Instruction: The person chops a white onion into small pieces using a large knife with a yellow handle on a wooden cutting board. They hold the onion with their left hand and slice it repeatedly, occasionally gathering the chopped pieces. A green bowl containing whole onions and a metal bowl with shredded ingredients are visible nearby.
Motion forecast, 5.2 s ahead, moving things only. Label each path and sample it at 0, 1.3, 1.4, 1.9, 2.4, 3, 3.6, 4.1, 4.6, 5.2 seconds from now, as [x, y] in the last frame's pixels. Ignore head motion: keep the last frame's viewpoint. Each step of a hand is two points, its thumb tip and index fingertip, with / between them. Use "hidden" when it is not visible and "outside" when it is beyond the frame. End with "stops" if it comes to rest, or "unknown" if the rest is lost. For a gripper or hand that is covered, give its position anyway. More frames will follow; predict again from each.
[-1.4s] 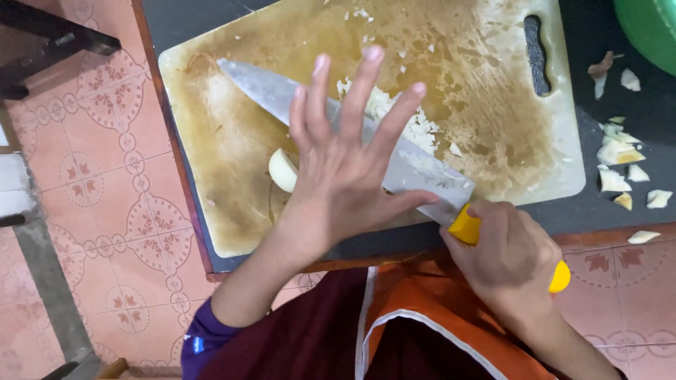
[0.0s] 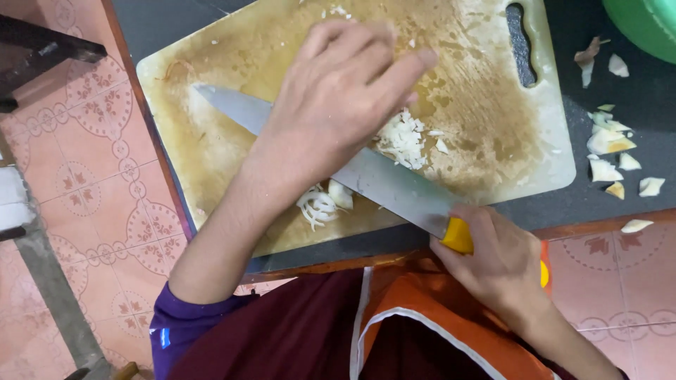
large knife with yellow handle: [380, 179] [389, 157] [389, 155] [394, 156] [391, 152] [393, 154] [392, 154] [391, 153] [391, 153] [398, 157]
bunch of onion slices: [324, 202] [338, 174] [335, 173] [334, 170] [334, 170] [335, 171] [328, 169] [323, 168] [334, 165] [338, 164]
left hand: [388, 91]/[417, 55] [328, 190]/[321, 173] [314, 195]/[316, 173] [302, 216]/[311, 233] [324, 202]/[314, 200] [349, 194]/[319, 176] [305, 191]/[308, 181] [308, 181]/[298, 169] [338, 169]/[311, 158] [347, 179]/[324, 155]
right hand: [438, 237]/[457, 215] [427, 234]/[435, 212] [428, 229]/[436, 207] [427, 227]/[436, 209] [425, 226]/[432, 206] [428, 228]/[438, 205] [429, 228]/[440, 205] [427, 227]/[439, 206] [428, 230]/[440, 205] [433, 233]/[444, 204]

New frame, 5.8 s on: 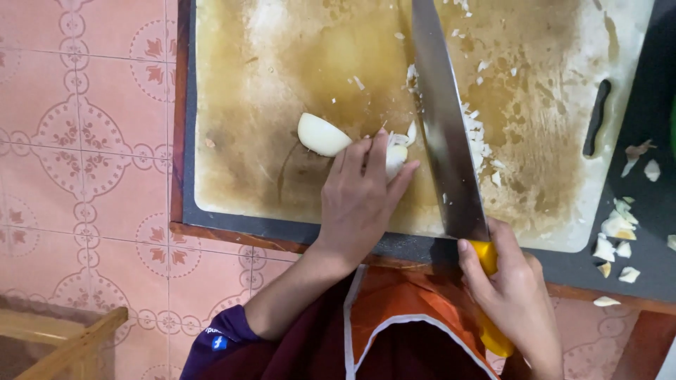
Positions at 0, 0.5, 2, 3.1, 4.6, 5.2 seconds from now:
large knife with yellow handle: [456, 164] [466, 157] [462, 167] [464, 171] [454, 181] [433, 123]
bunch of onion slices: [395, 151] [395, 137] [390, 160] [394, 156] [383, 138] [387, 138]
left hand: [415, 162]/[384, 131] [423, 152]/[398, 136] [364, 132]/[377, 127] [390, 160]/[382, 141] [379, 136]/[374, 165] [385, 140]/[381, 160]
right hand: [464, 252]/[478, 225] [475, 249]/[489, 223] [471, 256]/[483, 231] [473, 262]/[488, 236] [461, 273]/[486, 243] [435, 189]/[455, 192]

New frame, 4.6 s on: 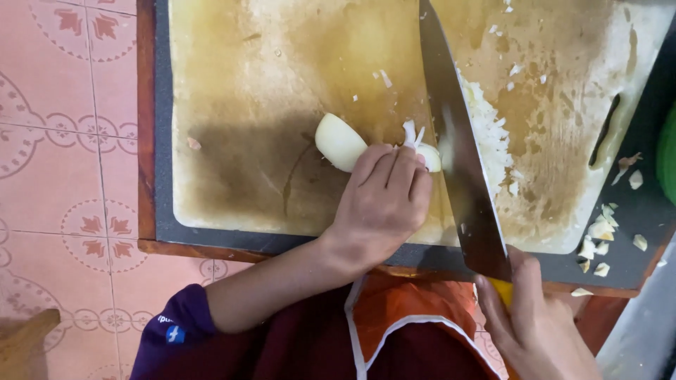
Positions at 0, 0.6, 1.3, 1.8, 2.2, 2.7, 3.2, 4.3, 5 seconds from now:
large knife with yellow handle: [469, 190] [463, 132] [464, 170] [475, 176] [452, 144] [482, 183] [460, 122] [461, 120] [460, 146]
bunch of onion slices: [419, 152] [423, 153] [427, 149] [430, 149] [426, 138] [431, 141] [426, 131] [424, 133] [417, 142]
left hand: [419, 151]/[411, 184] [426, 156]/[418, 177] [419, 153]/[419, 175] [433, 149]/[421, 184] [442, 154]/[424, 166] [435, 157]/[426, 139] [425, 156]/[429, 139] [420, 152]/[420, 154] [416, 149]/[417, 162]
right hand: [476, 285]/[500, 255] [460, 204]/[480, 208] [463, 247]/[486, 249] [476, 254]/[492, 232] [457, 213]/[476, 211] [489, 261]/[510, 239] [470, 205]/[495, 203] [471, 198]/[495, 194] [467, 201]/[492, 201]

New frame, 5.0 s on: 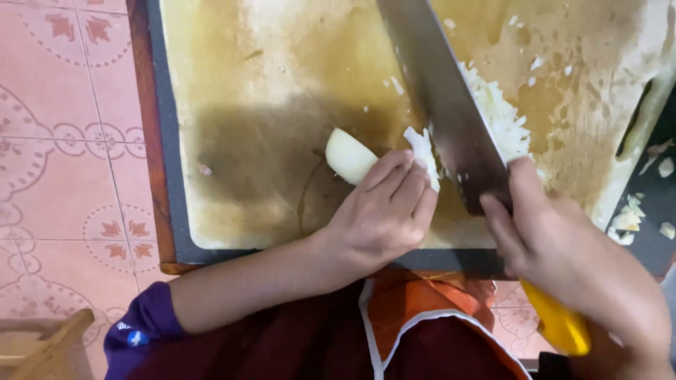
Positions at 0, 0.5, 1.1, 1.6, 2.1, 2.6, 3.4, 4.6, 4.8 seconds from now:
large knife with yellow handle: [470, 153] [536, 132] [555, 159] [550, 166] [539, 169] [461, 178] [504, 164] [500, 157] [477, 153]
bunch of onion slices: [425, 158] [423, 171] [423, 183] [429, 179] [423, 186] [438, 192] [435, 187] [463, 174] [460, 176]
pile of chopped onion: [496, 114] [496, 114] [496, 114] [496, 114] [496, 114] [496, 114] [531, 145] [508, 131] [508, 131]
left hand: [424, 166]/[425, 178] [436, 192]/[420, 196] [430, 200]/[421, 167] [482, 211]/[466, 192] [425, 197]/[425, 209] [439, 207]/[430, 200] [423, 187]/[432, 178] [448, 177]/[449, 183] [448, 176]/[445, 189]
right hand: [478, 211]/[504, 211] [536, 214]/[547, 204] [542, 247]/[548, 233] [540, 251]/[545, 237] [532, 252]/[537, 236] [484, 254]/[491, 232] [518, 225]/[538, 221] [516, 217]/[543, 208] [496, 221]/[512, 220]

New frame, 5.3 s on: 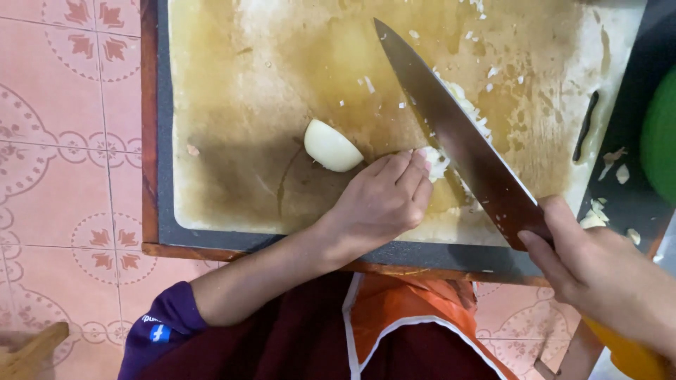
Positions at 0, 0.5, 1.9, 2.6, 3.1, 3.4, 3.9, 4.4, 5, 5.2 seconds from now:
large knife with yellow handle: [502, 195] [460, 143] [448, 149] [463, 193] [447, 165] [471, 209] [441, 171] [453, 193] [444, 181] [440, 172]
bunch of onion slices: [432, 163] [432, 163] [428, 160] [430, 163] [424, 165] [423, 164] [416, 163] stops
left hand: [421, 166]/[425, 165] [422, 172]/[427, 164] [410, 169]/[417, 176] [419, 172]/[429, 164] [407, 169]/[425, 165] [400, 182]/[420, 168] [394, 180]/[415, 164] [390, 181]/[409, 168] [397, 177]/[407, 169] [398, 176]/[405, 171]
right hand: [526, 246]/[551, 236] [471, 204]/[493, 206] [450, 209]/[469, 212] [462, 222]/[481, 230] [448, 210]/[464, 213] [470, 237]/[493, 242] [447, 225]/[461, 231] [447, 229]/[471, 234] [434, 222]/[445, 229] [435, 216]/[455, 218]

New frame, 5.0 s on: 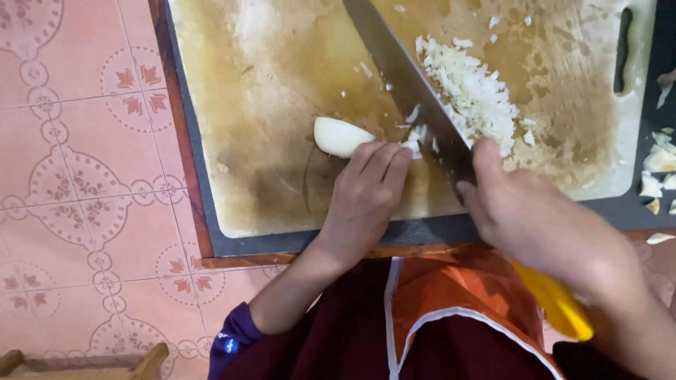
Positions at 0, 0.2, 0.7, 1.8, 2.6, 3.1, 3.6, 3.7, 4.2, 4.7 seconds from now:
large knife with yellow handle: [452, 153] [445, 145] [444, 163] [445, 152] [427, 150] [427, 138] [430, 155] [416, 168] [477, 153] [514, 143]
peeled white onion wedge: [341, 137] [341, 137] [341, 137] [341, 137] [341, 137] [341, 137] [341, 141] [325, 151] [344, 156] [366, 155]
pile of chopped onion: [473, 96] [473, 96] [473, 96] [473, 96] [473, 96] [473, 96] [473, 96] [473, 96] [503, 98] [527, 95]
left hand: [401, 159]/[408, 150] [401, 158]/[406, 152] [400, 159]/[405, 149] [393, 135]/[395, 141] [401, 140]/[392, 146] [403, 142]/[392, 141] [366, 157]/[356, 126] [346, 160]/[332, 129] [361, 170]/[338, 129] [526, 236]/[543, 169]
right hand: [450, 196]/[464, 202] [448, 190]/[470, 188] [444, 199]/[466, 195] [470, 206]/[458, 175] [462, 207]/[449, 172] [447, 190]/[457, 186] [458, 207]/[451, 185] [440, 210]/[432, 197] [497, 193]/[496, 180] [535, 211]/[518, 186]

